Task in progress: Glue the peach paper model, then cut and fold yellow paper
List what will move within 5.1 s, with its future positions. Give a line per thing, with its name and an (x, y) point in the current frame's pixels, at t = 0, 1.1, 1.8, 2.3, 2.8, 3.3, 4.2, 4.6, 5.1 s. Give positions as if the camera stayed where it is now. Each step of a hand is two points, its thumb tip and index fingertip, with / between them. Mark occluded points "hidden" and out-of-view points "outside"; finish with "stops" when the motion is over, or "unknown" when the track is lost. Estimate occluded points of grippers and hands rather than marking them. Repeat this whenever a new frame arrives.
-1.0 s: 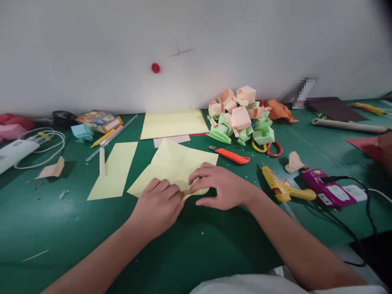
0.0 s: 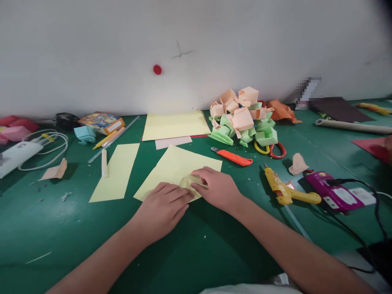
left hand: (188, 204)/(195, 199) (182, 204)/(192, 201) (166, 210)/(175, 215) (164, 211)/(168, 218) (175, 207)/(183, 209) (177, 208)/(182, 212) (174, 207)/(182, 210) (174, 208)/(182, 210) (172, 209)/(178, 210)
right hand: (194, 184)/(192, 177) (195, 188)/(191, 188) (196, 188)/(191, 188) (196, 188)/(191, 189) (191, 190)/(192, 189) (184, 200)/(193, 190) (206, 191)/(198, 182) (217, 189)/(207, 170) (216, 191)/(206, 165)

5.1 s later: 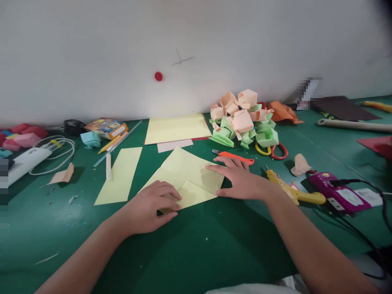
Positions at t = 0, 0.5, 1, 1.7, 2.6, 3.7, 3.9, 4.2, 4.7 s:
creased yellow paper square: (185, 179) (183, 172) (180, 171) (182, 172) (182, 173) (184, 177) stops
left hand: (174, 211)/(180, 212) (167, 192)/(170, 195) (179, 200)/(184, 191) (176, 197)/(182, 191) (178, 201)/(178, 197) (181, 204)/(176, 205) (181, 203)/(176, 205) stops
right hand: (217, 193)/(208, 167) (213, 194)/(204, 174) (212, 189)/(197, 185) (216, 192)/(198, 188) (209, 198)/(204, 197) (216, 203)/(200, 196) (220, 197)/(202, 198) (217, 196)/(206, 200) (206, 198)/(210, 201)

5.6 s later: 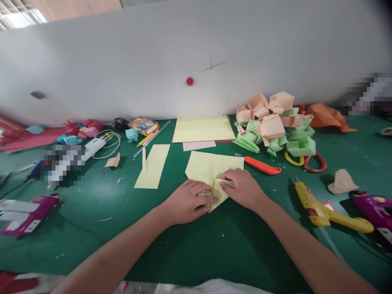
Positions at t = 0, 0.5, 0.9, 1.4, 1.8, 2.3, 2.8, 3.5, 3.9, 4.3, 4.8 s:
left hand: (211, 207)/(217, 201) (212, 211)/(216, 209) (211, 209)/(218, 205) (209, 210)/(214, 211) (206, 210)/(217, 208) (203, 212)/(218, 207) (203, 212)/(217, 209) (199, 209)/(217, 211) (198, 208)/(217, 210) (201, 208)/(216, 210) (192, 199)/(201, 207)
right hand: (221, 182)/(222, 185) (220, 181)/(221, 183) (220, 179)/(221, 182) (220, 179)/(221, 181) (220, 179)/(222, 180) (221, 178)/(222, 180) (221, 178)/(222, 179) (227, 213)/(216, 203) (253, 189)/(245, 189) (257, 185)/(248, 184) (262, 191)/(246, 184)

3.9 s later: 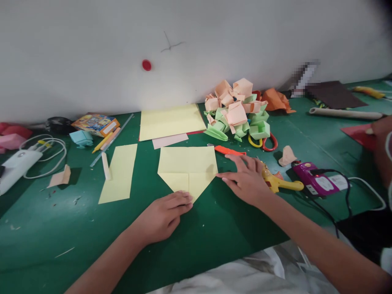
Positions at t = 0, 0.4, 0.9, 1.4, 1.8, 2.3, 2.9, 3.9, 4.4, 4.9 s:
creased yellow paper square: (189, 172) (189, 173) (195, 176) (193, 183) stops
left hand: (177, 211)/(195, 208) (180, 211)/(194, 208) (169, 204)/(180, 209) (173, 196)/(179, 193) (181, 197)/(186, 191) (187, 209)/(195, 200) (182, 217)/(199, 206) (184, 233)/(201, 216) stops
right hand: (225, 179)/(218, 179) (228, 175)/(221, 174) (232, 180)/(219, 175) (217, 202)/(209, 204) (205, 191)/(193, 184) (203, 189)/(194, 184) (202, 188)/(195, 182) (202, 188)/(196, 182) (209, 221)/(200, 212) (233, 186)/(221, 184)

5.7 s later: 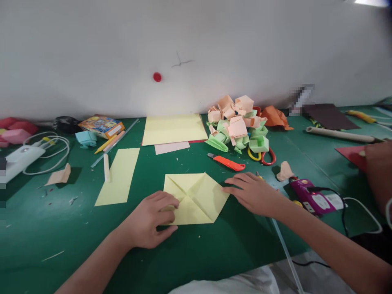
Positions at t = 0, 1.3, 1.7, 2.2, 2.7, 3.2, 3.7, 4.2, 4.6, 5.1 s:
creased yellow paper square: (190, 195) (197, 192) (197, 190) (194, 193) (193, 190) stops
left hand: (176, 223)/(172, 226) (190, 218)/(190, 196) (196, 225)/(197, 200) (197, 229)/(194, 209) (192, 220)/(192, 212) (186, 214)/(191, 211) (185, 211)/(189, 213) (182, 220)/(188, 218) (177, 235)/(187, 219) (171, 230)/(184, 221)
right hand: (237, 194)/(224, 190) (232, 226)/(219, 211) (227, 230)/(224, 229) (198, 201)/(198, 204) (195, 199)/(195, 203) (201, 204)/(195, 191) (201, 197)/(198, 199) (202, 195)/(198, 197) stops

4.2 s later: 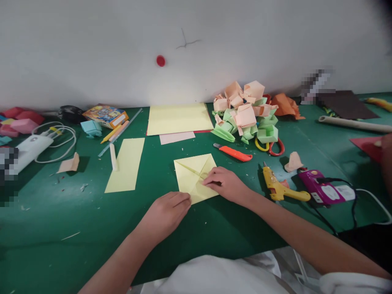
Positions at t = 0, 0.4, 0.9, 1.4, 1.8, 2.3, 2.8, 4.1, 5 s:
left hand: (188, 206)/(194, 204) (184, 220)/(193, 205) (179, 215)/(191, 207) (181, 215)/(190, 209) (181, 214)/(189, 207) (182, 215)/(188, 207) (191, 193)/(192, 192) (186, 206)/(195, 204) (187, 206)/(195, 205)
right hand: (207, 183)/(203, 186) (208, 182)/(204, 185) (209, 182)/(204, 185) (210, 192)/(196, 191) (197, 230)/(192, 203) (223, 203)/(210, 192) (204, 218)/(200, 195) (204, 211)/(198, 191) (231, 191)/(221, 185)

